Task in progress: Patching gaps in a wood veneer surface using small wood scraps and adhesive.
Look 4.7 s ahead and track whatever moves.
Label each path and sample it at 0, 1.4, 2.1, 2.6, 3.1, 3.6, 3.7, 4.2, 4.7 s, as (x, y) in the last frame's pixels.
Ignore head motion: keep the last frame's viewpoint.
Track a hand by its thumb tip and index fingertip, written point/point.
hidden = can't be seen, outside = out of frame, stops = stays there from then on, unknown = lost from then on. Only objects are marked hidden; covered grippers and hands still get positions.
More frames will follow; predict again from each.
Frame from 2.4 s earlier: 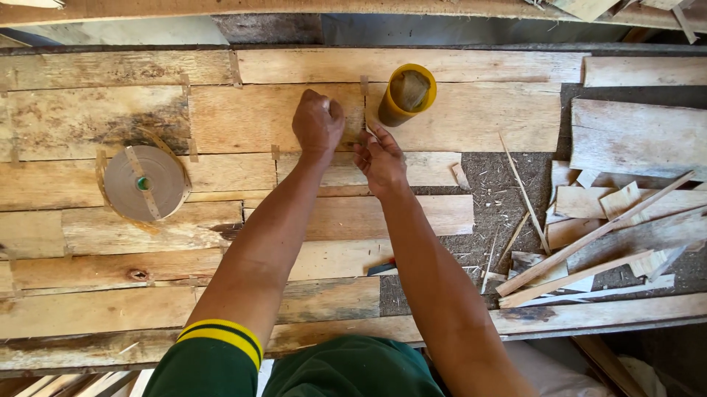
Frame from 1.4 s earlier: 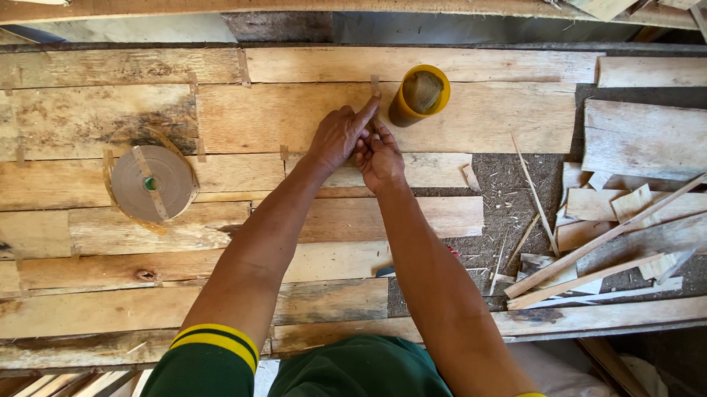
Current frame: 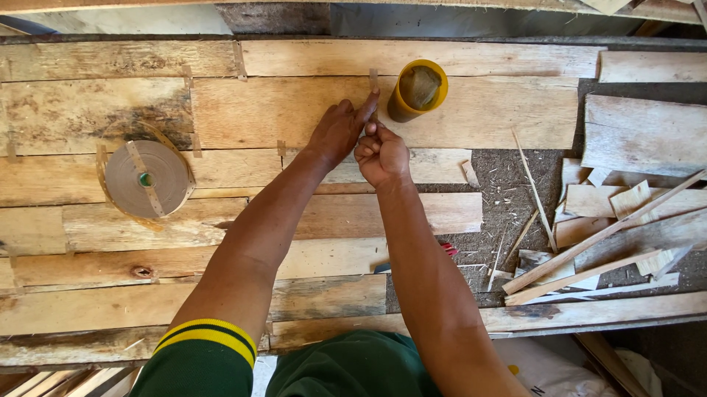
yellow plastic cup with sponge: (418, 90) (418, 90) (418, 90) (418, 90) (418, 90) (419, 91) (417, 90) (403, 96) (400, 102)
left hand: (357, 127)/(377, 87) (350, 127)/(381, 91) (351, 118)/(373, 81) (351, 120)/(368, 93) (372, 152)/(382, 130) (375, 154)/(382, 135) (375, 154)/(382, 136) (371, 155)/(380, 134) (335, 196)/(336, 177)
right hand: (377, 123)/(372, 116) (371, 153)/(369, 138) (375, 153)/(372, 142) (392, 163)/(378, 134) (409, 137)/(436, 114) (391, 111)/(426, 82) (388, 110)/(421, 83) (378, 120)/(407, 91) (392, 155)/(390, 130)

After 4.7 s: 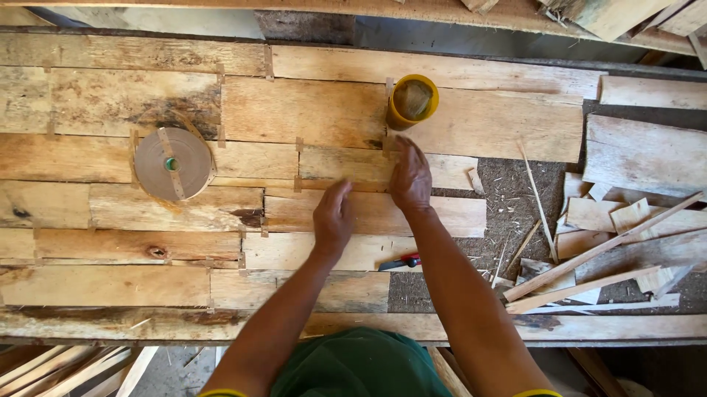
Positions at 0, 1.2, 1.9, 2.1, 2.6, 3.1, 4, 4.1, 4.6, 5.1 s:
left hand: (344, 196)/(346, 178) (333, 299)/(325, 276) (382, 364)/(387, 363) (325, 340)/(328, 344) (287, 307)/(305, 305) (262, 302)/(291, 305) (299, 323)/(298, 321) (304, 335)/(308, 340) (331, 321)/(321, 309) (325, 240)/(292, 200)
right hand: (400, 162)/(399, 138) (337, 325)/(333, 309) (475, 380)/(473, 379) (482, 378)/(474, 382) (476, 353)/(463, 355) (451, 304)/(446, 295) (459, 310)/(439, 288) (459, 308)/(440, 285) (432, 329)/(438, 314) (437, 358)/(428, 362)

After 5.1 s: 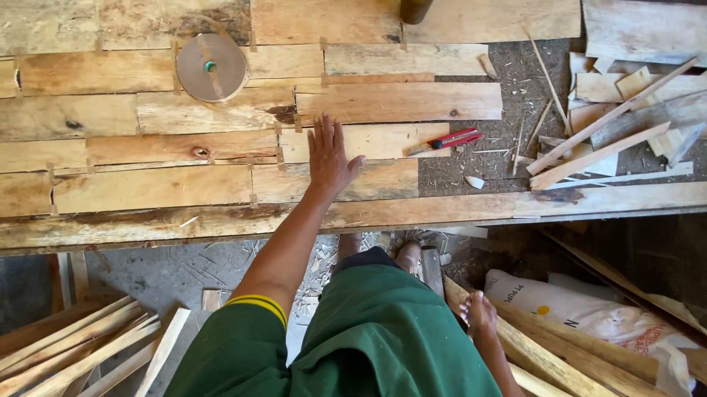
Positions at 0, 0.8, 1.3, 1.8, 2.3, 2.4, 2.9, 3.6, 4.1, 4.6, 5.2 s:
left hand: (365, 156)/(334, 118) (372, 135)/(354, 98) (371, 140)/(363, 104) (379, 153)/(364, 113) (425, 246)/(427, 233) (419, 244)/(422, 236) (358, 248)/(363, 257) (348, 236)/(358, 242) (351, 238)/(351, 241) (342, 247)/(356, 249) (366, 255)/(369, 261)
right hand: (476, 288)/(468, 295) (458, 302)/(452, 305) (454, 292)/(446, 302) (454, 282)/(457, 285) (443, 251)/(419, 234) (448, 252)/(418, 235) (469, 252)/(436, 230) (487, 247)/(456, 233) (482, 245)/(457, 233) (485, 247)/(460, 234) (468, 242)/(457, 236)

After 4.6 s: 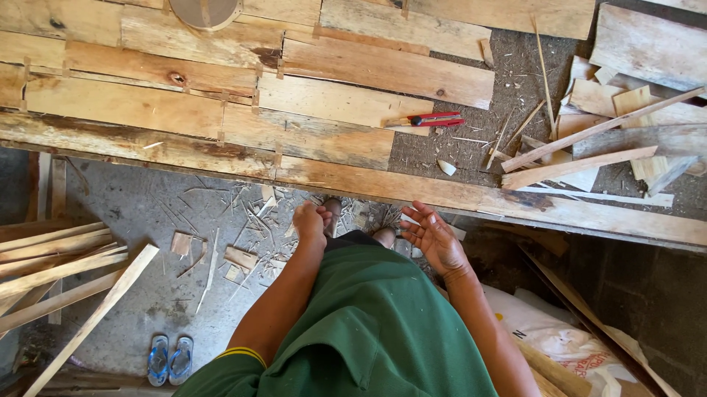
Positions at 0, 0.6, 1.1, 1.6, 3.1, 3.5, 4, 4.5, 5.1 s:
red utility knife: (429, 120) (429, 120) (429, 120) (429, 120) (453, 152) (427, 179) (408, 174) (399, 159) (397, 159)
left hand: (302, 201)/(316, 207) (325, 215)/(327, 223) (322, 237)/(318, 242) (314, 254)/(310, 254) (301, 264)/(301, 264) (313, 228)/(310, 229) (372, 181)/(374, 177) (379, 162)/(389, 142) (379, 159)/(390, 141)
right hand: (433, 216)/(414, 203) (423, 217)/(416, 211) (448, 208)/(439, 206) (429, 177)/(435, 169) (443, 166)/(454, 158) (421, 194)/(430, 183) (403, 192)/(419, 164) (396, 179)/(410, 152) (394, 182)/(406, 151)

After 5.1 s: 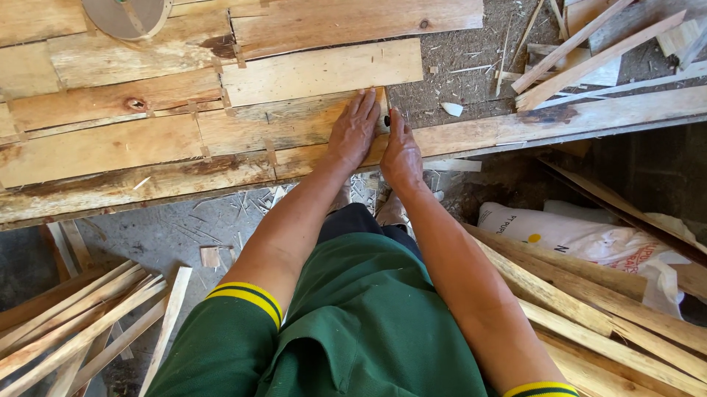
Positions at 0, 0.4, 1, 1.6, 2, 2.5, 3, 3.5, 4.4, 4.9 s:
red utility knife: (389, 118) (388, 117) (389, 122) (390, 132) (393, 135) (401, 136) (394, 113) (393, 110) (398, 137) (397, 114)
right hand: (393, 146)/(397, 108) (392, 149)/(394, 107) (398, 145)/(395, 113) (399, 155)/(398, 123) (400, 159)/(397, 129) (406, 156)/(406, 128) (398, 134)/(402, 103) (401, 133)/(400, 97) (406, 154)/(401, 128) (402, 135)/(405, 105)

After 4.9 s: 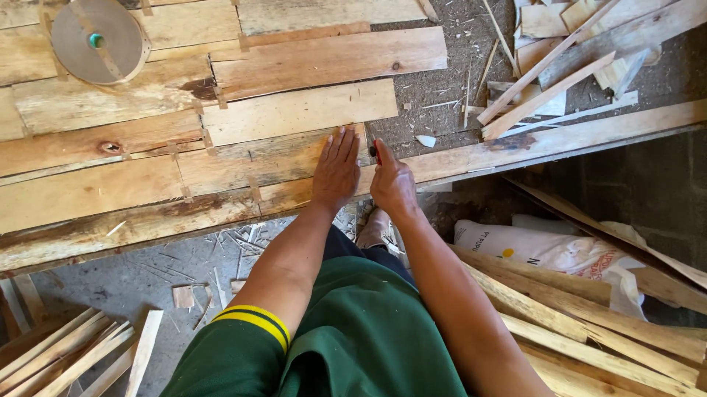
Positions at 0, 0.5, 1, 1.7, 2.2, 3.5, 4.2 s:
red utility knife: (374, 148) (370, 146) (371, 154) (382, 163) (370, 148) (382, 165) (392, 150)
right hand: (380, 168)/(381, 139) (378, 168)/(375, 136) (380, 170)/(373, 148) (386, 179)/(384, 152) (377, 168)/(377, 139) (388, 182)/(385, 156) (394, 170)/(399, 140)

